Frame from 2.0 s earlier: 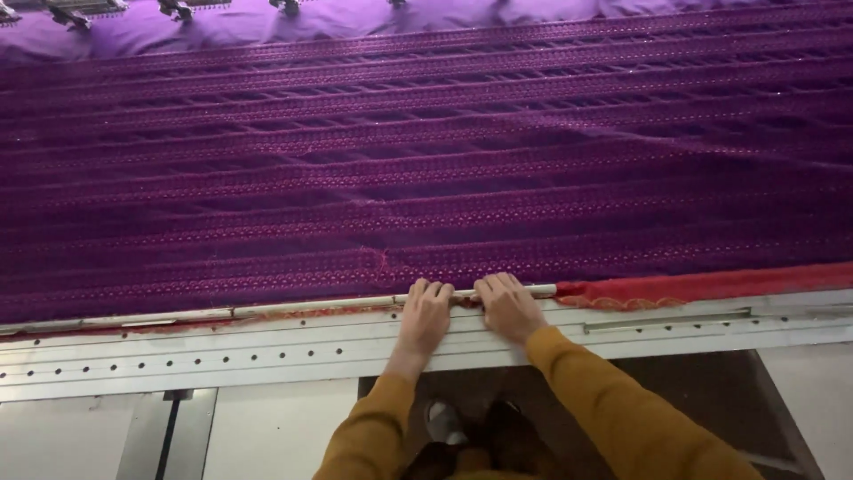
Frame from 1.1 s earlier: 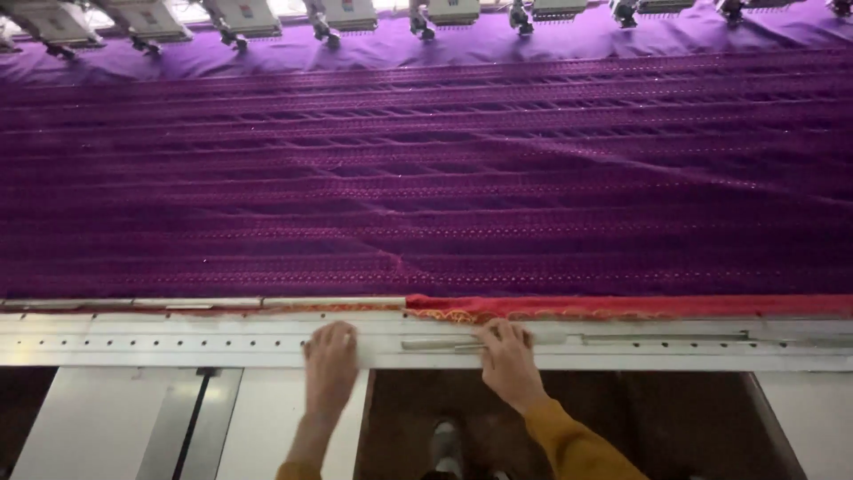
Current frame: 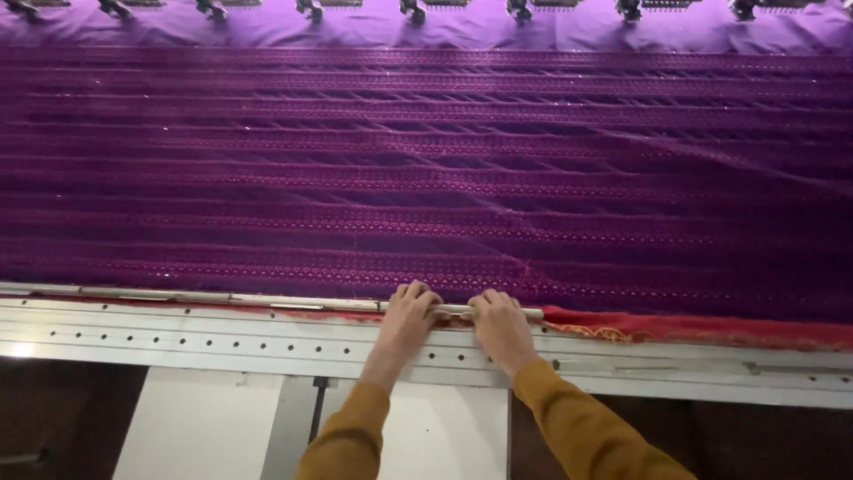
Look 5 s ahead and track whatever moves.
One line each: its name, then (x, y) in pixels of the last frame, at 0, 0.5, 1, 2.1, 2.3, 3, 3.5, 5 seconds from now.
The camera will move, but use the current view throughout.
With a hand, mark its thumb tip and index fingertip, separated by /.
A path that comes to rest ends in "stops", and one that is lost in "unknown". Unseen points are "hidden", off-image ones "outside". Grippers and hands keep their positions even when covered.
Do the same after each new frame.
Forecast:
cream plastic frame clip: (461, 311) (460, 306) (447, 338) (481, 364) (481, 364) (481, 364) (481, 364) hidden
cream plastic frame clip: (304, 303) (304, 303) (304, 303) (304, 303) (295, 304) (318, 296) (282, 322) (314, 344)
left hand: (440, 314)/(439, 305) (437, 303)/(433, 298) (428, 337)/(422, 329) (258, 357)/(265, 324) (258, 346)/(265, 323) (283, 300)/(283, 298) (255, 335)/(254, 316) (137, 295)/(138, 291)
right hand: (475, 315)/(472, 307) (473, 305)/(475, 304) (461, 347)/(450, 332) (318, 350)/(312, 338) (302, 308)/(301, 303) (318, 300)/(316, 297) (269, 329)/(274, 324) (174, 301)/(169, 287)

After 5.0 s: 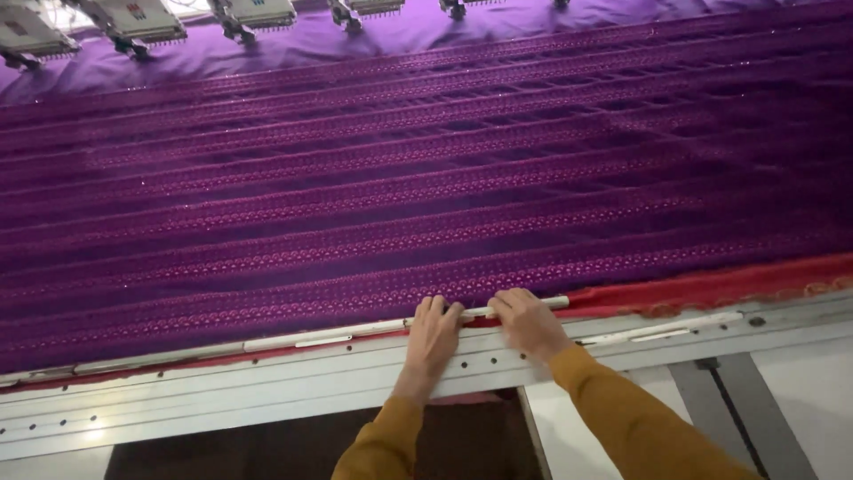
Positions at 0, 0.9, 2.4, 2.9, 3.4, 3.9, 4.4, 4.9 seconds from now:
cream plastic frame clip: (486, 312) (476, 335) (482, 351) stops
white plastic frame clip: (324, 336) (324, 336) (341, 329) (319, 348) (314, 372) (329, 367) stops
cream plastic frame clip: (160, 359) (160, 359) (160, 359) (160, 359) (160, 359) (169, 356) (178, 354) (190, 340)
left hand: (463, 319)/(458, 315) (459, 347)/(445, 337) (314, 338)/(312, 329) (282, 364)/(283, 348) (132, 397)/(144, 376) (156, 364)/(154, 352) (150, 362)/(147, 357) (165, 343)/(164, 345)
right hand: (502, 317)/(491, 304) (473, 342)/(474, 333) (350, 342)/(337, 323) (316, 355)/(306, 344) (264, 385)/(246, 363) (171, 361)/(175, 350) (195, 357)/(191, 346) (194, 345)/(187, 342)

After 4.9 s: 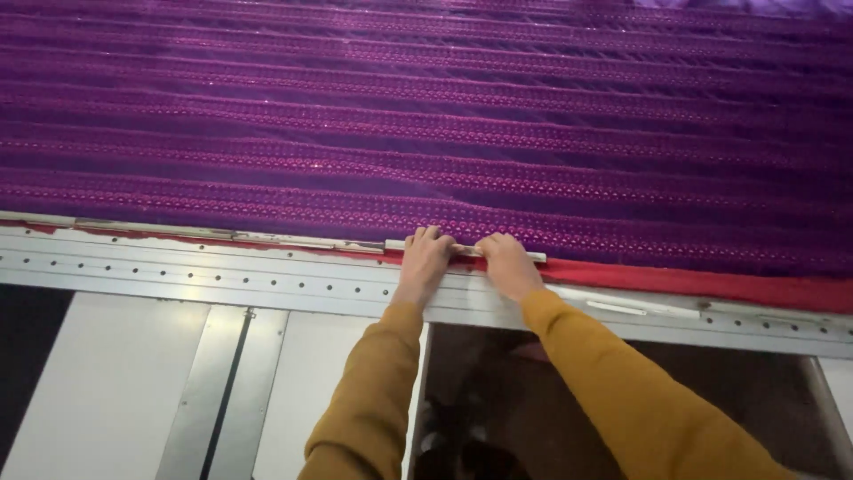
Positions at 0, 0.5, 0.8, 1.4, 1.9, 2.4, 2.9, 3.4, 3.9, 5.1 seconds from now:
cream plastic frame clip: (465, 251) (446, 291) (457, 290) (461, 288) (461, 288) (461, 288) (461, 288) (461, 288) hidden hidden
chipped white frame clip: (309, 241) (309, 241) (309, 241) (314, 247) (315, 247) (318, 242) (268, 281) (288, 288) stops
cream plastic frame clip: (153, 229) (153, 229) (153, 229) (153, 229) (153, 229) (153, 229) (153, 229) (148, 235) (138, 234) (126, 226)
left hand: (459, 248)/(451, 250) (392, 309)/(383, 281) (316, 292)/(318, 277) (303, 253)/(306, 241) (300, 251)/(302, 244) (301, 243)/(300, 242) (242, 284)/(243, 278) (110, 258)/(117, 240) (96, 233)/(101, 226) (100, 232)/(96, 230)
right hand: (487, 256)/(478, 252) (458, 303)/(455, 297) (436, 294)/(427, 281) (318, 251)/(322, 246) (326, 251)/(320, 238) (326, 246)/(323, 240) (265, 286)/(266, 281) (165, 244)/(173, 239) (111, 237)/(120, 231) (119, 238)/(112, 234)

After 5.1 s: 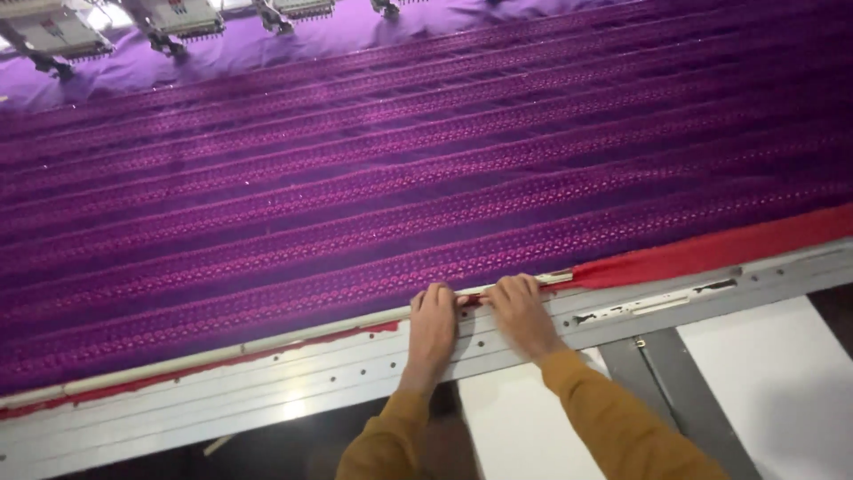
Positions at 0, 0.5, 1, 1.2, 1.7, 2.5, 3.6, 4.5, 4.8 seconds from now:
cream plastic frame clip: (493, 288) (486, 293) (486, 293) (492, 303) (483, 342) (491, 341) (491, 341) hidden hidden
cream plastic frame clip: (333, 327) (333, 327) (333, 327) (333, 327) (333, 327) (343, 332) (344, 317) (323, 368) (341, 363)
left hand: (466, 302)/(453, 303) (456, 305)/(450, 296) (454, 311)/(450, 300) (449, 331)/(448, 315) (386, 373)/(357, 341) (319, 340)/(314, 329) (312, 317)/(302, 331) (141, 403)/(143, 386) (100, 394)/(91, 383)
right hand: (491, 302)/(488, 299) (480, 300)/(475, 291) (482, 297)/(475, 292) (484, 311)/(480, 301) (477, 345)/(466, 338) (339, 331)/(332, 324) (339, 315)/(337, 319) (269, 373)/(256, 365) (121, 390)/(129, 366)

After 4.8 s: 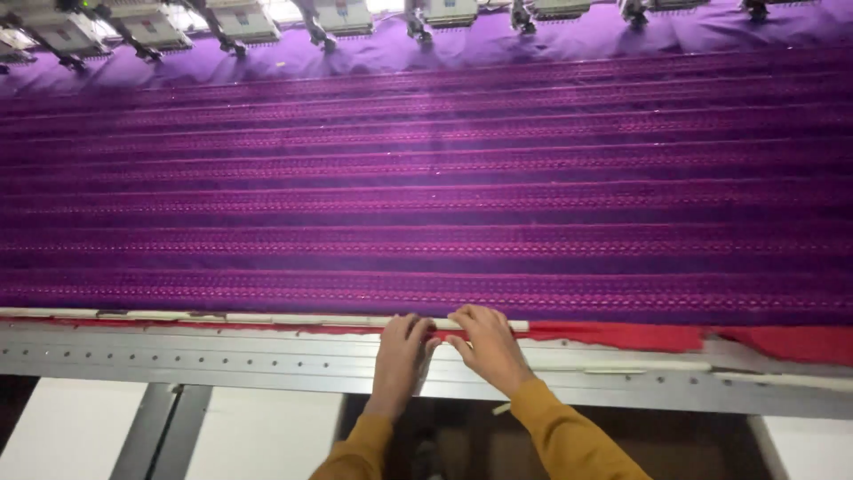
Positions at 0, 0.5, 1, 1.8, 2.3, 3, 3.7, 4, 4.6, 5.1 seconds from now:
cream plastic frame clip: (450, 323) (453, 325) (437, 301) (431, 349) (445, 357) stops
cream plastic frame clip: (300, 319) (300, 319) (300, 319) (300, 319) (303, 319) (314, 313) (276, 357) (283, 364) (291, 364) (291, 364)
chipped cream frame clip: (160, 315) (160, 315) (160, 315) (160, 315) (160, 315) (160, 315) (160, 315) (160, 315) (147, 312) (141, 312)
left hand: (441, 338)/(432, 326) (423, 329)/(423, 320) (416, 323)/(406, 325) (381, 357)/(383, 344) (291, 341)/(291, 331) (288, 315)/(287, 315) (241, 367)/(242, 354) (183, 371)/(186, 363) (138, 315)/(140, 306) (137, 316)/(143, 309)
right hand: (447, 338)/(448, 318) (438, 325)/(436, 324) (433, 324)/(437, 329) (414, 357)/(412, 348) (360, 338)/(359, 331) (300, 315)/(301, 315) (259, 367)/(258, 359) (259, 379)/(259, 361) (145, 316)/(148, 311) (151, 322)/(146, 309)

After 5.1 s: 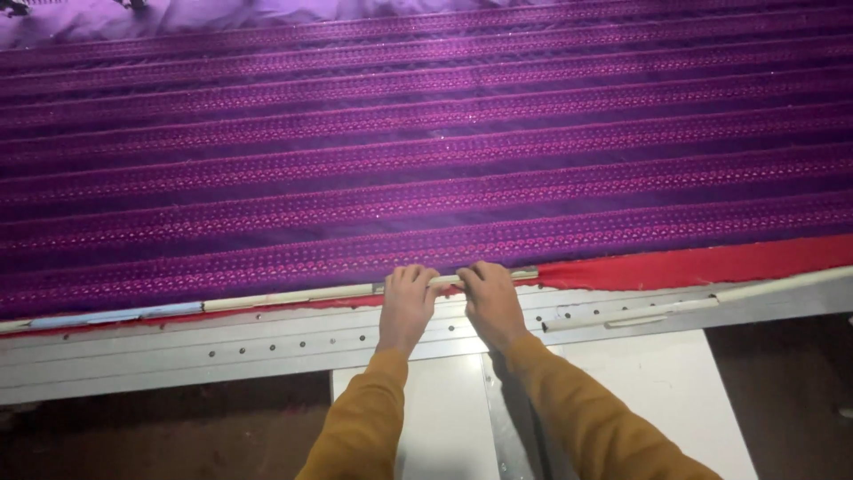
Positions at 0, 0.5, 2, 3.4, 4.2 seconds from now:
chipped cream frame clip: (456, 280) (459, 283) (356, 335) stops
cream plastic frame clip: (288, 297) (288, 297) (282, 296) (277, 297) (217, 344)
light blue frame clip: (116, 316) (116, 316) (116, 316) (116, 316) (139, 310)
left hand: (447, 286)/(437, 279) (444, 284)/(436, 281) (263, 302)/(263, 296) (267, 299)/(265, 294) (96, 321)/(102, 310)
right hand: (467, 290)/(458, 277) (463, 287)/(461, 281) (307, 311)/(291, 291) (286, 301)/(289, 293) (186, 344)/(189, 337)

